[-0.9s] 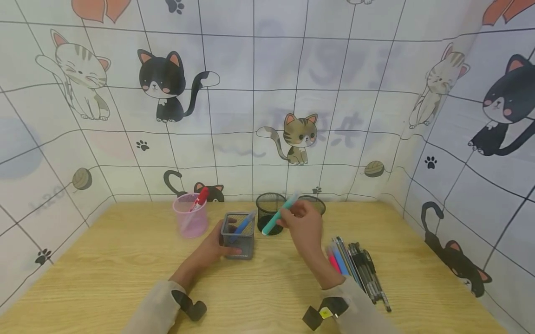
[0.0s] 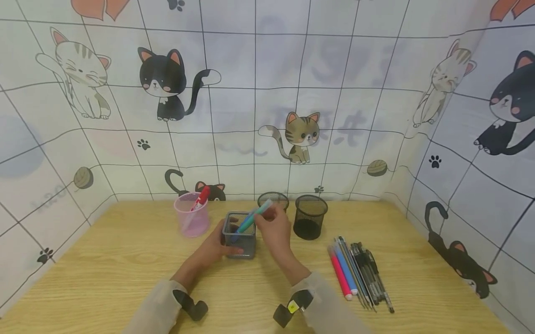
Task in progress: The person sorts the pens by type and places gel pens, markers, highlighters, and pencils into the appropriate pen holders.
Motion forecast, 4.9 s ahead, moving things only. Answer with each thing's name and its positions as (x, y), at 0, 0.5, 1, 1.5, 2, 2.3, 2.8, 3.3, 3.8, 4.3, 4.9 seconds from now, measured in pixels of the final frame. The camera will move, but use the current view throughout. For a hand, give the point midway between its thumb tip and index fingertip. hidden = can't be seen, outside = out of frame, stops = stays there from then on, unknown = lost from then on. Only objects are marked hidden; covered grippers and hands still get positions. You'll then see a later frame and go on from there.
teal marker: (253, 218) (244, 227) stops
pink-red marker: (339, 273) (339, 273) (339, 273) (339, 273) (339, 273) (339, 273) (330, 274) (329, 273) (326, 280) (325, 292) (322, 291)
right hand: (262, 213) (261, 215) (266, 214) (290, 233) (322, 251) (338, 262) (337, 266) (336, 262) (330, 267) (321, 275) (319, 278)

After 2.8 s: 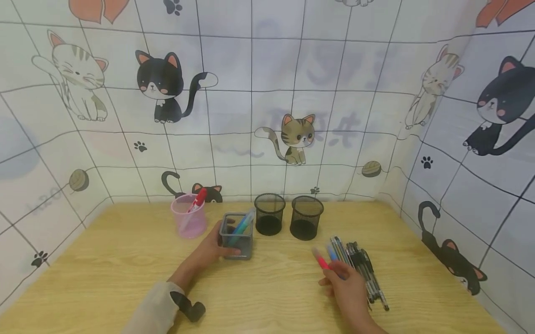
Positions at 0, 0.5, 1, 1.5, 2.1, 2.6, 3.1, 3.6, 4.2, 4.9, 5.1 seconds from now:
pink-red marker: (325, 266) (325, 266) (319, 270) (316, 277) (312, 275) (312, 276) (311, 259) (293, 241) (282, 216) (256, 216) (253, 219)
right hand: (333, 265) (332, 262) (327, 266) (317, 275) (315, 277) (315, 280) (310, 257) (295, 239) (285, 212) (259, 212) (256, 216)

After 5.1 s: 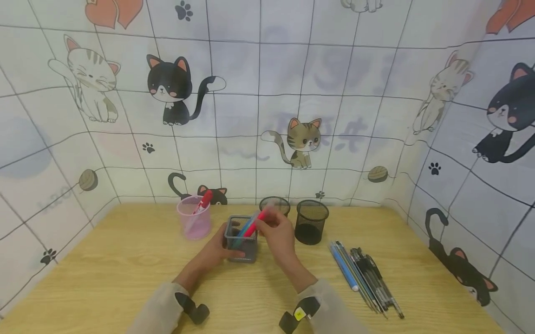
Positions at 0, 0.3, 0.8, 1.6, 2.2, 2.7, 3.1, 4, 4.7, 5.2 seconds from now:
pink-red marker: (258, 222) (247, 234) stops
light blue marker: (344, 268) (344, 268) (344, 268) (344, 268) (344, 268) (341, 268) (339, 267) (324, 279) (322, 283) (319, 276)
right hand: (261, 219) (260, 221) (260, 222) (296, 234) (343, 247) (348, 256) (345, 258) (329, 269) (319, 275) (319, 275)

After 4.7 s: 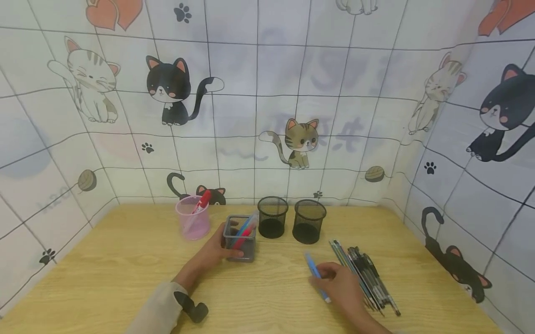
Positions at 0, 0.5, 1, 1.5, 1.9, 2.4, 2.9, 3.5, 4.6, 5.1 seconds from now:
gray square mesh pen holder: (240, 239) (240, 239) (239, 239) (240, 239) (240, 239) (239, 239) (240, 238) (239, 239) (233, 226) (231, 221)
light blue marker: (318, 277) (314, 271) (318, 262) (308, 247) (294, 227) (272, 215) (258, 215) (245, 232) (237, 213) (237, 213)
left hand: (242, 237) (242, 237) (241, 237) (242, 237) (242, 237) (242, 237) (243, 237) (241, 237) (235, 223) (232, 217)
right hand: (317, 274) (317, 273) (319, 259) (310, 246) (296, 228) (277, 214) (261, 216) (258, 219) (293, 228) (328, 246)

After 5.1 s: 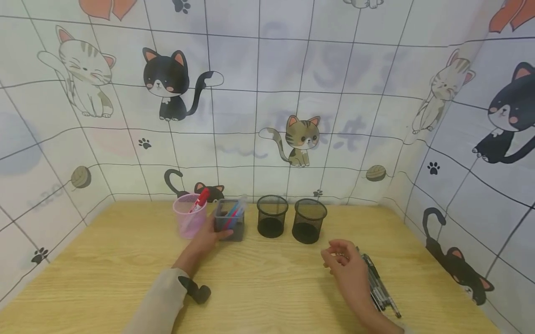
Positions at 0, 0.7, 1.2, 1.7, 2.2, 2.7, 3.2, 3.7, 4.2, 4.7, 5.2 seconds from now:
black round mesh pen holder: (272, 216) (272, 216) (272, 216) (272, 216) (274, 213) (280, 224) (277, 239) stops
left hand: (231, 216) (232, 213) (235, 238) (270, 227) (271, 211) (277, 219) (272, 233) stops
right hand: (329, 247) (354, 261) (356, 261) (353, 264) (352, 264) (350, 267) (353, 265) (350, 268) (349, 272) (349, 272) (345, 272)

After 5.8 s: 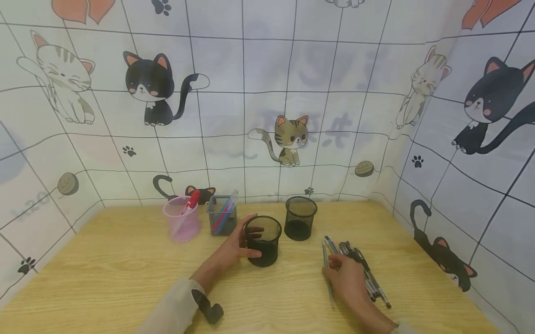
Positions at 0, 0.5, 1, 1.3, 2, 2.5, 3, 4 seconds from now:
teal pencil: (328, 273) (325, 273) (323, 270) (322, 258) (322, 228) (312, 211) (297, 210) (275, 229)
right hand: (330, 264) (328, 267) (327, 265) (327, 254) (326, 230) (315, 211) (297, 212) (288, 220)

